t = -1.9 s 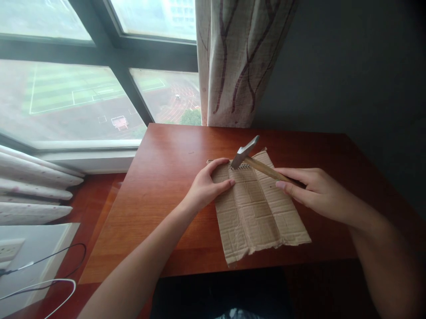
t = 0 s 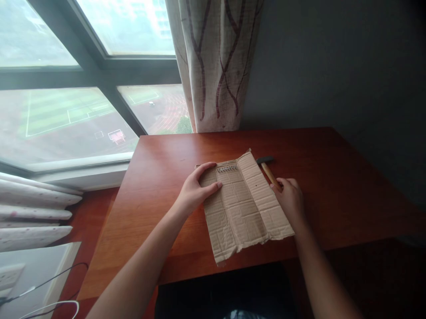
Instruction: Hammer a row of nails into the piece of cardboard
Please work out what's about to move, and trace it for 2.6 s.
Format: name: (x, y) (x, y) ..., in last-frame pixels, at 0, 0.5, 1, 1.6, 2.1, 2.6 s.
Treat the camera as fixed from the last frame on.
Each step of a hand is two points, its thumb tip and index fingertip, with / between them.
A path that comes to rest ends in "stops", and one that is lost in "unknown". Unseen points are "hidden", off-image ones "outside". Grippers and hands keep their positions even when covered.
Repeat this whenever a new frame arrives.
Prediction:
wooden-handled hammer: (271, 176) (310, 203) stops
brown cardboard piece with nails: (242, 206) (241, 204) (239, 201) (315, 167) (313, 169) (319, 170)
left hand: (223, 183)/(216, 165) (214, 174)/(197, 151) (226, 203)/(217, 187) (297, 176)/(287, 160) (297, 173)/(283, 159) (231, 180)/(234, 177)
right hand: (271, 183)/(274, 177) (283, 185)/(272, 177) (263, 197)/(253, 189) (334, 167)/(324, 162) (336, 160)/(330, 157) (230, 180)/(224, 180)

